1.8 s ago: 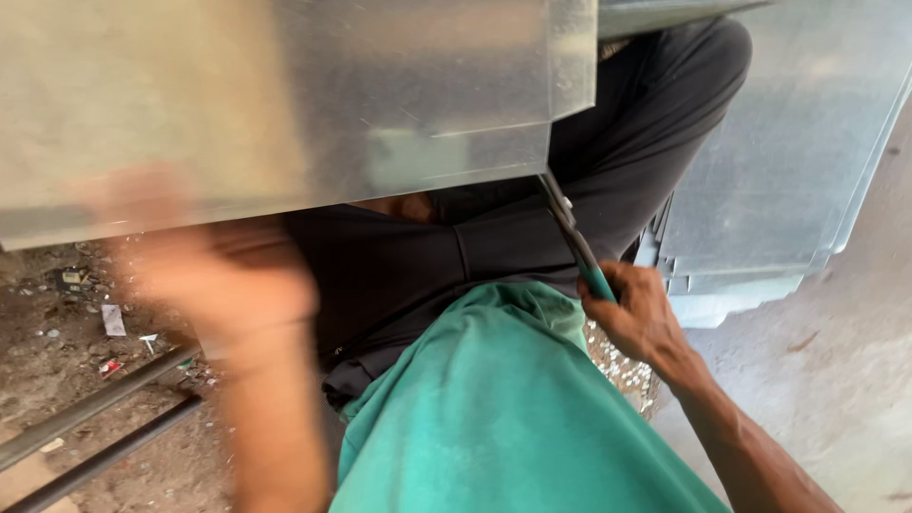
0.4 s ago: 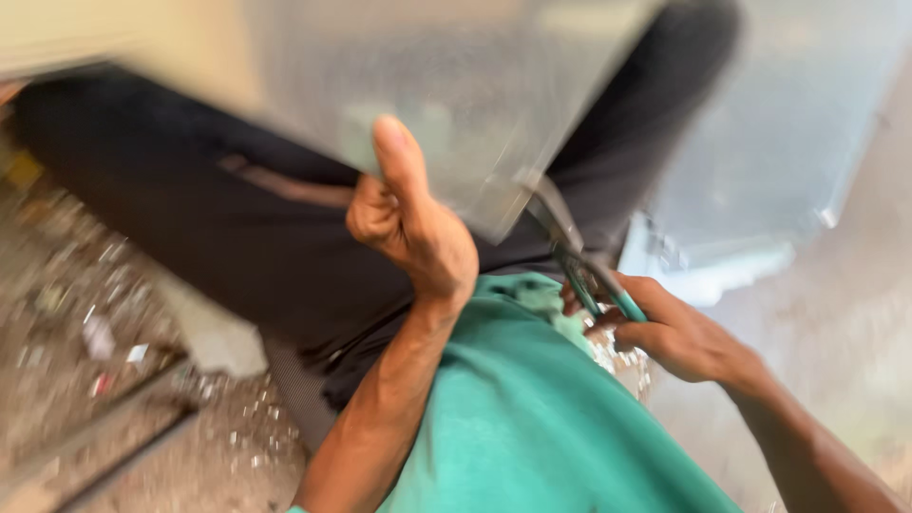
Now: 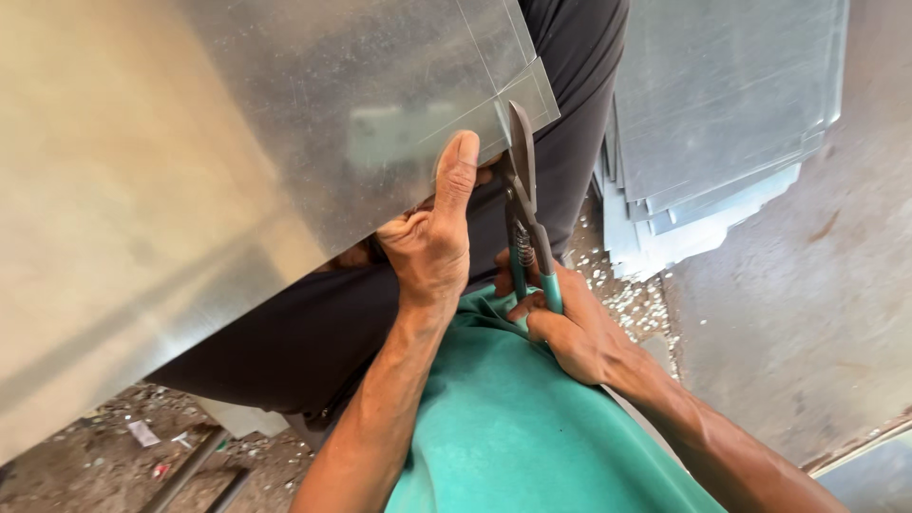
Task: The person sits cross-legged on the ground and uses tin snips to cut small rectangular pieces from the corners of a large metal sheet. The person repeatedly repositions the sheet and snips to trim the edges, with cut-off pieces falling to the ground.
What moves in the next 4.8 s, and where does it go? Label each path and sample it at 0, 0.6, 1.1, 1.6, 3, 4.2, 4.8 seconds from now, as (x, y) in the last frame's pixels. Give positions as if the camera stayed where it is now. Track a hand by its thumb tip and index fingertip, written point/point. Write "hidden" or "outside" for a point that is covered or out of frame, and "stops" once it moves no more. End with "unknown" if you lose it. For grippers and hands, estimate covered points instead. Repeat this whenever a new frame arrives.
tin snips with teal handles: (527, 214) (544, 215) (527, 233) (512, 206) (409, 264) (548, 211) (523, 200)
large metal sheet: (242, 157) (213, 154) (195, 117) (811, 74) (726, 63) stops
large metal sheet: hidden hidden hidden outside (369, 4) (250, 168) (254, 161)
left hand: (470, 152)/(463, 136) (419, 190)/(405, 166) (361, 222)/(334, 202) (734, 127)/(717, 120) (207, 279)/(222, 269) (413, 175)/(414, 155) (458, 159)/(454, 136)
right hand: (537, 323)/(501, 268) (595, 270)/(584, 255) (565, 295)/(555, 285) (544, 298)/(534, 287) (478, 374)/(417, 316) (567, 332)/(525, 275) (527, 298)/(514, 285)

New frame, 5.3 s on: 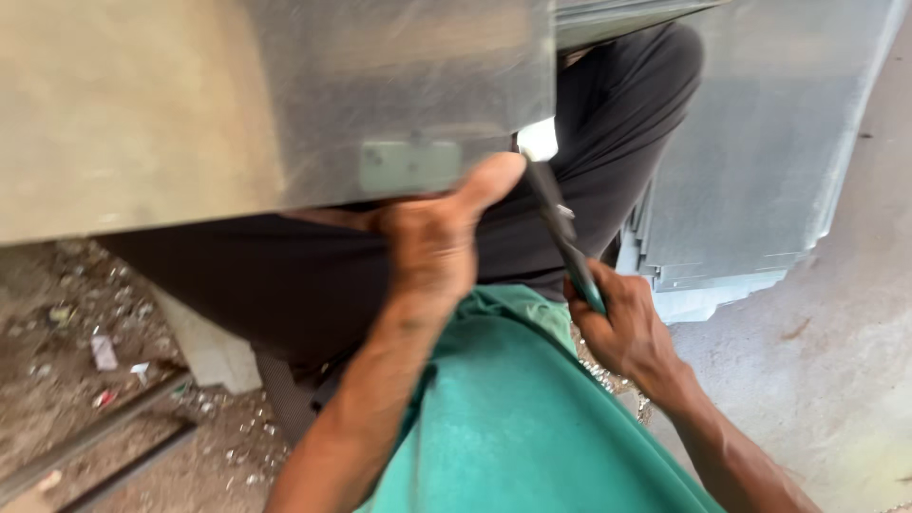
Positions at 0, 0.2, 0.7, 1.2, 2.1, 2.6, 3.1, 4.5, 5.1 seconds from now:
tin snips with teal handles: (564, 235) (551, 251) (463, 243) (470, 237) (560, 214) (583, 230) (552, 240) (520, 250) (549, 210)
large metal sheet: (278, 103) (274, 114) (525, 68) (525, 84) (302, 121) (290, 110) (294, 107) (342, 119) (300, 146)
left hand: (493, 160)/(470, 173) (4, 221)/(57, 176) (349, 207)/(353, 195) (311, 144)/(331, 187) (527, 154)/(524, 140) (533, 135)/(523, 124) outside (324, 153)/(362, 212) (495, 160)/(494, 145)
right hand: (593, 303)/(578, 303) (576, 324)/(569, 325) (501, 357)/(452, 303) (506, 327)/(492, 324) (552, 311)/(529, 276) (610, 290)/(603, 285) (581, 317)/(567, 321) (596, 326)/(543, 305) (556, 310)/(526, 265)

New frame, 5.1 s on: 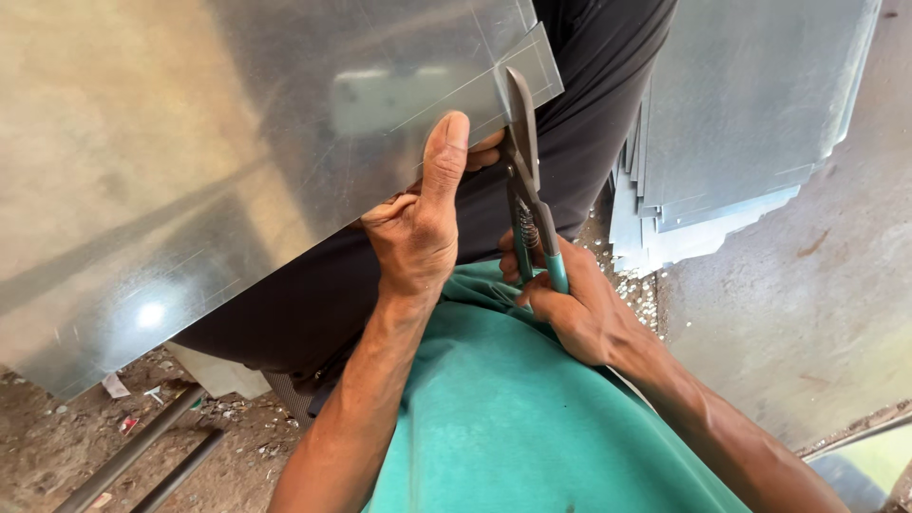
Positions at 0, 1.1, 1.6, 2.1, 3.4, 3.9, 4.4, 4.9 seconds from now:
tin snips with teal handles: (529, 188) (523, 229) (437, 237) (438, 235) (530, 220) (514, 228) (478, 223) (500, 209)
large metal sheet: (249, 143) (304, 96) (443, 43) (435, 65) (384, 52) (415, 16) outside outside
left hand: (456, 144)/(453, 126) (167, 276)/(176, 257) (281, 221)/(295, 205) (175, 125)/(242, 185) (425, 135)/(434, 131) (489, 162)/(489, 150) (499, 207)/(489, 195) (702, 166)/(689, 158)
right hand: (542, 300)/(509, 250) (550, 306)/(541, 304) (491, 352)/(436, 290) (486, 320)/(475, 321) (584, 299)/(588, 274) (555, 317)/(543, 298) (528, 304)/(523, 285) (525, 300)/(515, 288)

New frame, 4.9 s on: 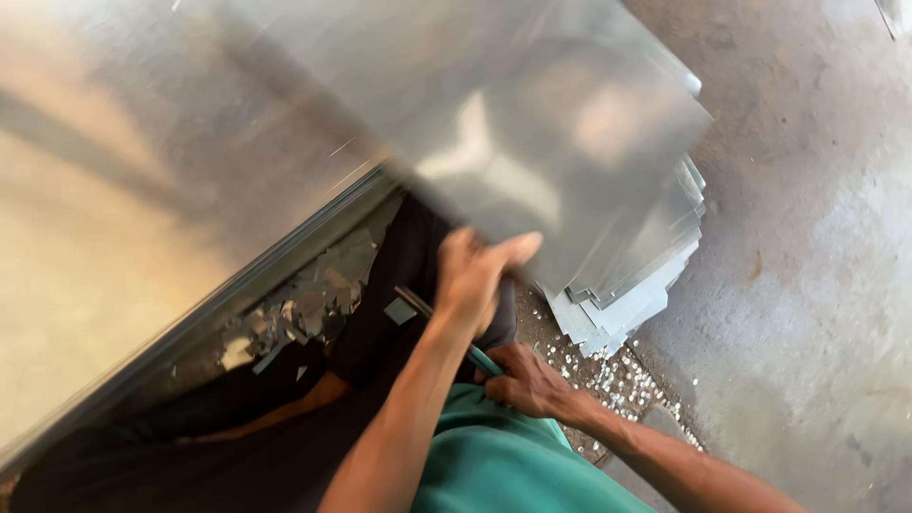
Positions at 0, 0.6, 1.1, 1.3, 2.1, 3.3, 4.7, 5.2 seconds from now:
tin snips with teal handles: (442, 326) (474, 314) (467, 308) (419, 352) (369, 383) (433, 324) (410, 369) (389, 360)
large metal sheet: (506, 121) (555, 168) stops
large metal sheet: (142, 200) (142, 200) (137, 318) (174, 295) (208, 303) (176, 363) (250, 301) (248, 308)
left hand: (531, 241)/(523, 239) (107, 308)/(57, 299) (115, 480)/(117, 488) (205, 447)/(220, 440) (224, 432)/(235, 419) (355, 314)/(352, 299) (257, 411)/(258, 394) (253, 415)/(255, 401)
right hand: (494, 391)/(486, 384) (511, 374)/(500, 367) (504, 375)/(485, 374) (483, 413)/(458, 410) (430, 453)/(396, 429) (481, 405)/(441, 365) (483, 442)/(434, 414) (450, 422)/(439, 414)

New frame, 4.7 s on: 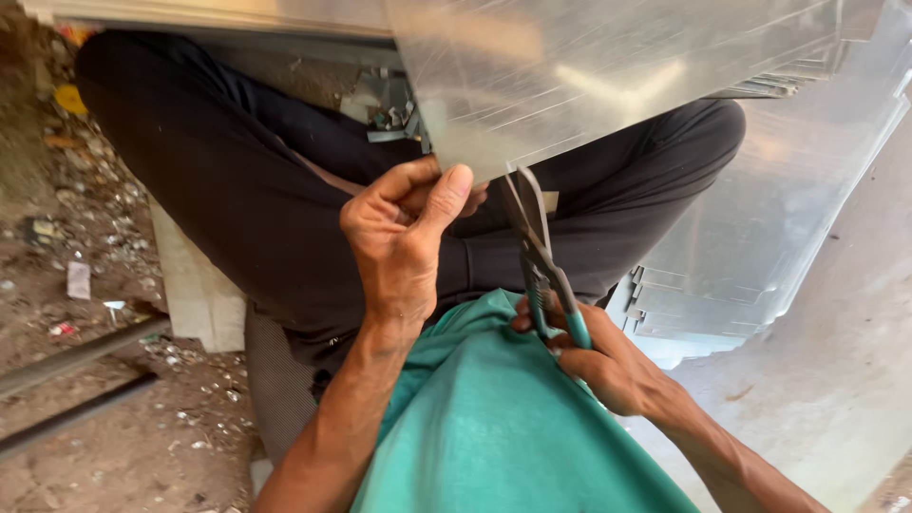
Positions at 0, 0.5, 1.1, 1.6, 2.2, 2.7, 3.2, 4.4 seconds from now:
tin snips with teal handles: (542, 259) (536, 236) (624, 280) (634, 243) (608, 258) (597, 254) (538, 248) (595, 245)
large metal sheet: (606, 71) (593, 75) (446, 57) (483, 73) (424, 62) (403, 51) (608, 64) (385, 106)
left hand: (460, 179)/(462, 163) (468, 180)/(471, 168) (558, 153)/(543, 185) (635, 180)/(629, 167) (632, 157)/(609, 147) (326, 133)/(336, 127) (448, 173)/(455, 165) (569, 140)/(573, 135)
right hand: (572, 369)/(523, 311) (559, 331)/(542, 316) (614, 362)/(589, 312) (608, 335)/(587, 283) (613, 316)/(610, 302) (594, 329)/(582, 328) (561, 353)/(517, 294) (592, 332)/(562, 282)

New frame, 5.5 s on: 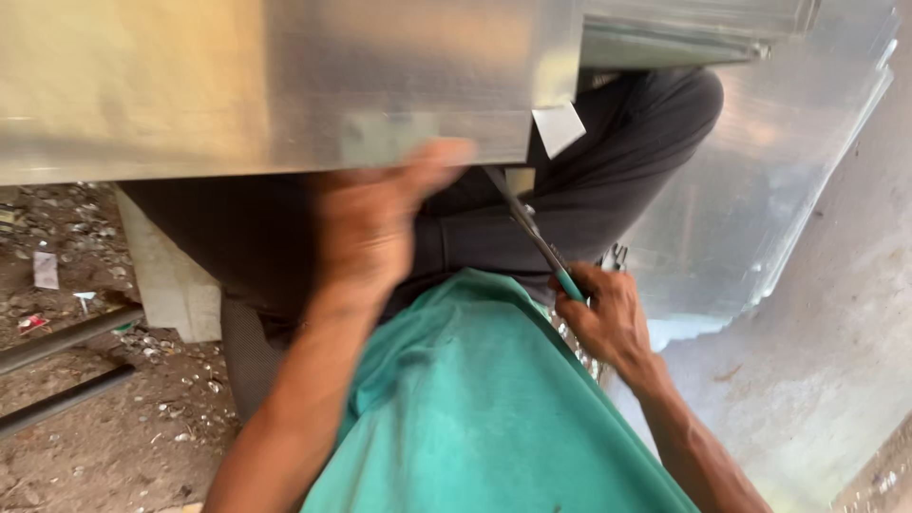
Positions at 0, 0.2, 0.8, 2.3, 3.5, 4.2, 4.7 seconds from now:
tin snips with teal handles: (533, 232) (646, 236) (510, 230) (584, 229) (542, 221) (563, 216) (505, 237)
large metal sheet: (292, 86) (304, 70) (529, 54) (435, 61) (842, 162) (740, 182) (740, 182)
left hand: (389, 194)/(412, 166) (45, 158)/(85, 168) (412, 164)/(417, 156) (595, 154)/(593, 141) (754, 204)/(744, 206) (322, 27)/outside (366, 128)/(371, 118)
right hand: (572, 302)/(563, 299) (599, 297)/(589, 295) (539, 342)/(485, 281) (553, 310)/(538, 288) (539, 308)/(526, 292) (561, 285)/(551, 272) (536, 338)/(489, 293)

